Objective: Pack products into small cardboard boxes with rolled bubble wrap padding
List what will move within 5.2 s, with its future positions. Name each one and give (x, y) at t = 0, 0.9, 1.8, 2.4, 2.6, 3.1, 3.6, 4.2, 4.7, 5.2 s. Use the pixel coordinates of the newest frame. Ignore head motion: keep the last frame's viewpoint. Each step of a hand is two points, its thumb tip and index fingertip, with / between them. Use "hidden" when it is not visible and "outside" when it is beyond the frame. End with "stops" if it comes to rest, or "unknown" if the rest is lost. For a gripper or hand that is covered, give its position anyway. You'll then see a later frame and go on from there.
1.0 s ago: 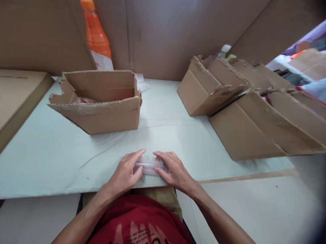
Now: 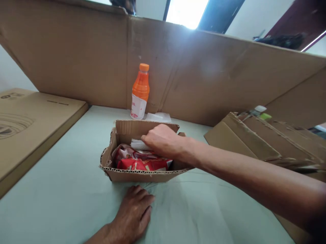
open cardboard box with red snack packets: (145, 154) (137, 158) (181, 192) outside (325, 241) (307, 227) stops
clear bubble wrap piece: (140, 144) outside outside outside outside outside outside hidden hidden outside
left hand: (147, 207)/(155, 204) (114, 177)/(106, 165) (157, 214)/(143, 189) outside/(270, 225) outside/(267, 220) outside/(260, 229) outside (149, 221)/(148, 205) (151, 229)/(151, 213) (164, 239)/(157, 216)
right hand: (150, 145)/(150, 149) (172, 183)/(172, 162) outside/(238, 200) outside outside outside outside (293, 211)/(321, 222) (297, 198)/(308, 210) outside

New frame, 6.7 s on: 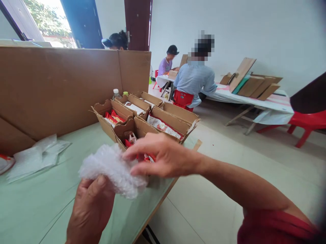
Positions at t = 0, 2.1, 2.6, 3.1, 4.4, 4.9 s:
clear bubble wrap piece: (113, 171) (97, 197) (96, 194) (95, 196) (87, 200) (88, 201)

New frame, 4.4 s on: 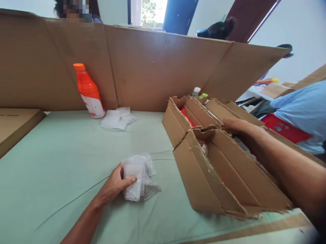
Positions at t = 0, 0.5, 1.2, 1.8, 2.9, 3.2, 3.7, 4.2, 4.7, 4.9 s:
clear bubble wrap piece: (137, 178) (136, 180) (133, 176) (105, 111) (105, 118) stops
small white padding roll: hidden hidden (234, 116) (116, 105) (116, 109) hidden hidden hidden hidden hidden
folded white padding piece: hidden hidden hidden hidden hidden (192, 70) (106, 106) stops
left hand: (136, 176)/(134, 163) (135, 178)/(135, 169) (131, 175)/(131, 167) (103, 113)/(95, 109) (115, 134)/(109, 124) (105, 132)/(97, 123) (104, 131)/(97, 123) (106, 132)/(100, 123) (102, 133)/(94, 125) (101, 132)/(91, 125)

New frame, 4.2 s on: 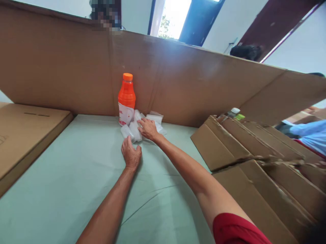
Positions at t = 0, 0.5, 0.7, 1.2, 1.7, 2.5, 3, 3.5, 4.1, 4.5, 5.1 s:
open cardboard box with red snack packets: (257, 200) (257, 200) (257, 200) (265, 203) (175, 204) (169, 200) (81, 181) (75, 182) (72, 179) (79, 172) (85, 181)
clear bubble wrap sheet: hidden hidden hidden hidden hidden hidden hidden hidden (133, 128) (152, 136) (170, 190)
left hand: (137, 146)/(130, 136) (133, 148)/(125, 137) (133, 147)/(124, 137) (149, 210)/(151, 195) outside (148, 233)/(139, 205) (70, 220)/(62, 209) (79, 209)/(63, 205) (74, 210)/(61, 211) (76, 209)/(64, 209) outside
right hand: (139, 128)/(137, 122) outside/(201, 233) outside outside outside outside (130, 220)/(137, 177) (135, 199)/(134, 169) (134, 139)/(129, 134) (169, 133)/(164, 130) (203, 210)/(195, 212)

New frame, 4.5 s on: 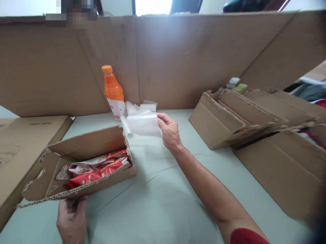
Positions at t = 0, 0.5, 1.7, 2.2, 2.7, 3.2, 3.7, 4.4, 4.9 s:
open cardboard box with red snack packets: (81, 166) (82, 171) hidden hidden (66, 174) (109, 155) (122, 153) stops
clear bubble wrap sheet: (143, 125) (163, 171) (158, 191) (158, 191) (158, 191) (158, 191) (157, 188) (183, 203) (177, 210)
thin white padding sheet: (125, 126) (125, 126) (125, 126) (116, 123) (134, 113) stops
left hand: (86, 195)/(77, 195) (97, 237)/(70, 229) unknown
right hand: (154, 118)/(150, 116) (186, 182)/(180, 185) (130, 169)/(122, 166) (121, 129)/(119, 131) (147, 110)/(145, 106) (139, 166)/(137, 150) (173, 167)/(173, 160) (204, 226)/(192, 212) (199, 239)/(191, 232)

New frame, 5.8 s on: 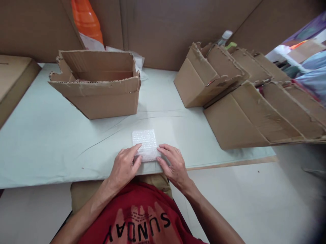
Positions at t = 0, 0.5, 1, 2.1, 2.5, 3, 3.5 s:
open cardboard box with red snack packets: (99, 86) (99, 86) (99, 86) (106, 82) (89, 104) (65, 100) (99, 103)
clear bubble wrap sheet: (145, 145) (146, 151) (147, 151) (152, 107) (92, 94) (95, 96) (95, 96)
left hand: (139, 155)/(142, 146) (139, 160)/(144, 149) (139, 144)/(140, 138) (83, 90)/(95, 85) (73, 132)/(86, 125) (50, 140)/(7, 115) (85, 125)/(78, 117)
right hand: (160, 158)/(156, 151) (154, 159)/(150, 156) (154, 151)/(152, 141) (166, 111)/(165, 110) (110, 93)/(113, 97) (121, 91)/(117, 91) (129, 116)/(133, 104)

